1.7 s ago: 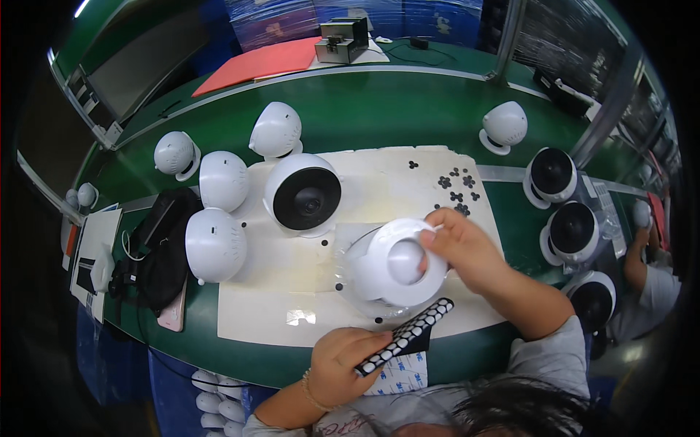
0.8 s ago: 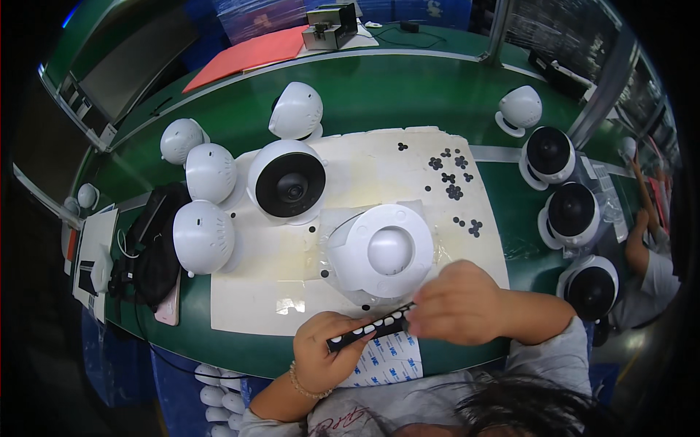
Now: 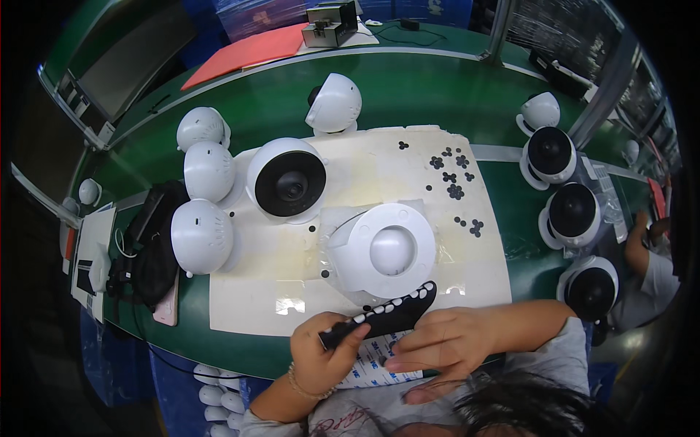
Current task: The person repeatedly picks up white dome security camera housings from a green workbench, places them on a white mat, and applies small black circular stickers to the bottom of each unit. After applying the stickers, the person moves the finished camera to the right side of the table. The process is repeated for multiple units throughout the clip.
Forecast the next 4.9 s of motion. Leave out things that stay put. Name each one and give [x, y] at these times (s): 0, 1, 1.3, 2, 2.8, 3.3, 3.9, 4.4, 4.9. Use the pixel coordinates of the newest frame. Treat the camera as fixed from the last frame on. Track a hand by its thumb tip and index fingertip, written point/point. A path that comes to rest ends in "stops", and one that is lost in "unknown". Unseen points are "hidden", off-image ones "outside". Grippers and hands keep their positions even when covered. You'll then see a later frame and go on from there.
black sticker sheet: [381, 326] [390, 332] [389, 333] [387, 338] [389, 331] [393, 327] [393, 327] [396, 329] [399, 324]
white dome camera: [383, 250] [377, 254] [373, 253] [367, 258] [375, 254] [380, 252] [386, 250] [421, 120] [490, 85]
white dome camera: [334, 105] [334, 105] [334, 105] [334, 105] [334, 105] [334, 105] [334, 105] [334, 105] [518, 108]
left hand: [365, 335]/[354, 329] [364, 342]/[371, 325] [367, 338]/[371, 324] [371, 338]/[371, 325] [373, 332]/[369, 324] [369, 334]/[364, 324] [368, 335]/[363, 325] [372, 341]/[370, 328] [374, 342]/[371, 325]
right hand: [414, 358]/[401, 364] [422, 235]/[412, 195] [399, 243]/[384, 195] [409, 281]/[398, 263] [412, 314]/[406, 289] [433, 279]/[433, 272] [434, 278]/[438, 255] [433, 144]/[431, 136] [479, 125]/[490, 121]

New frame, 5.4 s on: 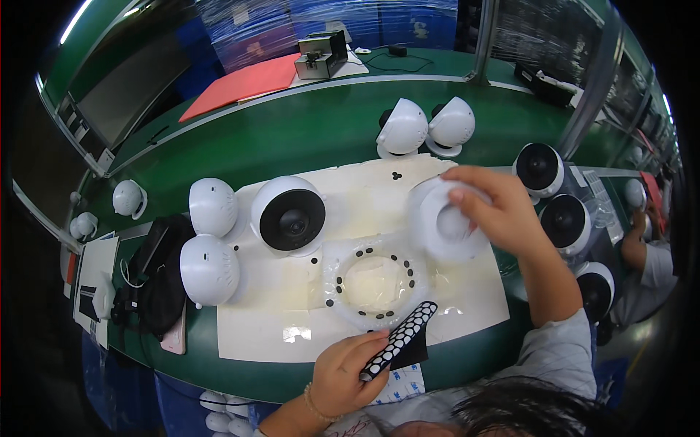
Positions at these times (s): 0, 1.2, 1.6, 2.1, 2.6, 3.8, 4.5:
black sticker sheet: [401, 345] [406, 347] [415, 351] [410, 360] [410, 359] [405, 344] [396, 358]
white dome camera: [448, 219] [384, 277] stops
white dome camera: [401, 128] [352, 97] [348, 78] [376, 78] [391, 111] [303, 194] [294, 205]
white dome camera: [288, 214] [288, 214] [288, 214] [288, 214] [288, 214] [256, 244] [244, 256]
left hand: [385, 364]/[383, 340] [386, 371]/[393, 342] [385, 382]/[392, 353] [382, 379]/[392, 352] [379, 380]/[390, 355] [387, 360]/[391, 336] [377, 358]/[371, 347]
right hand: [456, 192]/[447, 179] [373, 123]/[374, 93] [390, 131]/[391, 109] [386, 106]/[383, 97] [382, 104]/[388, 84] [349, 221]/[333, 226] [428, 349]/[422, 319]

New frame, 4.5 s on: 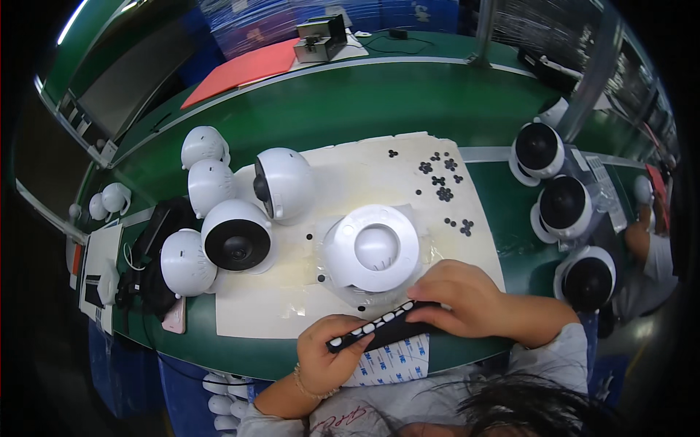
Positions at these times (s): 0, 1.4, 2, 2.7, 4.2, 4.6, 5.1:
black sticker sheet: [383, 333] [381, 341] [394, 325] [396, 326] [391, 327] [391, 327] [381, 332]
left hand: [366, 334]/[358, 322] [375, 338]/[377, 322] [365, 341]/[374, 319] [372, 348]/[372, 328] [366, 340]/[372, 323] [365, 337]/[371, 321] [366, 332]/[370, 317]
right hand: [415, 325]/[407, 293] [393, 340]/[375, 329] [408, 269]/[406, 218] [407, 236]/[395, 187] [393, 300]/[398, 293] [402, 321]/[395, 299] [394, 333]/[392, 330]

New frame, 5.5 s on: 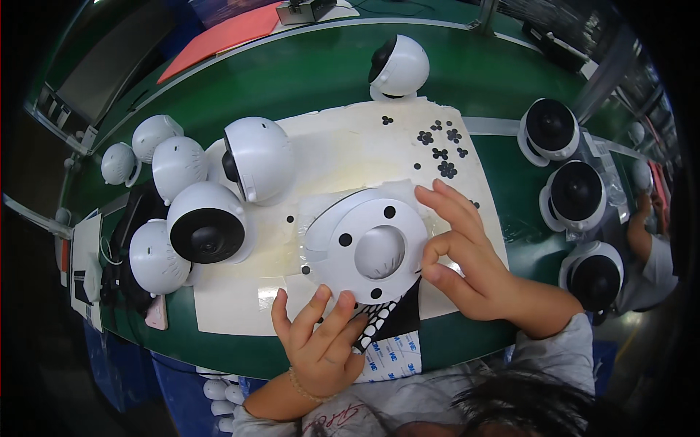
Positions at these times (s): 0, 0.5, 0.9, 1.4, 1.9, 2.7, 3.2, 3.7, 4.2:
black sticker sheet: [389, 324] [391, 324] [390, 324] [388, 322] [395, 326] [364, 325] [368, 337] [369, 325] [366, 337]
white dome camera: [367, 246] [371, 246] [366, 248] [340, 103] [509, 53] stops
white dome camera: [398, 68] [398, 68] [398, 68] [398, 68] [480, 71] [363, 239] stops
left hand: [349, 338]/[359, 319] [359, 331]/[354, 324] [356, 331]/[351, 324] [364, 346]/[361, 325] [366, 355]/[377, 327] [340, 332]/[322, 330] [342, 334]/[318, 332] [345, 333]/[321, 333] [352, 333]/[338, 329]
right hand: [430, 269]/[430, 267] [428, 270]/[427, 264] [425, 278]/[426, 245] [393, 108]/[382, 105] [445, 93]/[456, 91] [402, 260]/[397, 198] [428, 316]/[424, 315] [445, 304]/[442, 299] [416, 346]/[389, 353]

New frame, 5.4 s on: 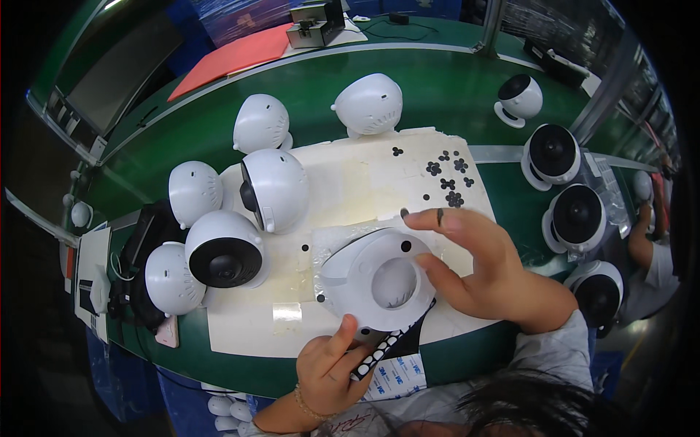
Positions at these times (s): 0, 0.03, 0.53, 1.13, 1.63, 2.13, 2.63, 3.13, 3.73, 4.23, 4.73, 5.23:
white dome camera: [380, 280] [378, 280] [367, 286] [366, 287] [367, 288] [377, 281] [384, 284] [386, 287] [337, 92] [382, 84] stops
white dome camera: [367, 105] [367, 105] [367, 105] [367, 105] [367, 105] [367, 105] [367, 105] [367, 105] [367, 105] [530, 108] [526, 108] [520, 132]
white dome camera: [261, 123] [261, 123] [261, 123] [261, 123] [261, 123] [261, 123] [261, 123] [261, 123] [261, 123] [261, 123] [261, 123] [486, 130]
left hand: [365, 361]/[365, 346] [365, 360]/[365, 346] [373, 361]/[368, 348] [368, 353]/[361, 346] [372, 352]/[365, 342] [372, 350]/[360, 346] [369, 349]/[359, 344] [370, 352]/[361, 346] [369, 372]/[371, 357] [373, 368]/[369, 353] [373, 363]/[374, 348] [379, 368]/[378, 355]
right hand: [428, 257]/[424, 211] [427, 258]/[425, 213] [382, 270]/[360, 216] [409, 306]/[406, 297] [401, 324]/[394, 315] [416, 345]/[413, 339] [429, 297]/[430, 290] [427, 290]/[419, 268] [352, 141]/[348, 135] [482, 128]/[500, 124] [463, 126]/[492, 115] [477, 163]/[491, 149]

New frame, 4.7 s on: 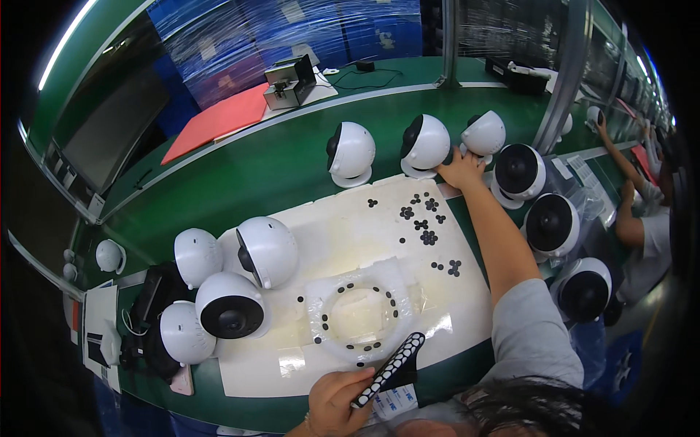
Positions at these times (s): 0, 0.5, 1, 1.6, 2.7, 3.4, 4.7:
black sticker sheet: [390, 374] [394, 379] [392, 374] [394, 367] [373, 377] [371, 382] [391, 369]
white dome camera: [483, 134] [478, 162] stops
white dome camera: [424, 144] [432, 172] [453, 206] [432, 187] [361, 313] stops
left hand: [372, 391]/[369, 377] [377, 394]/[372, 382] [379, 390]/[368, 374] [380, 387]/[373, 363] [354, 383]/[339, 378] [362, 386]/[348, 384] [365, 389]/[370, 373]
right hand: [432, 164]/[458, 146] [447, 197]/[459, 180] [440, 273]/[442, 235] [429, 236]/[434, 213] [413, 361]/[402, 333] [410, 366]/[395, 357] [389, 281]/[389, 199]

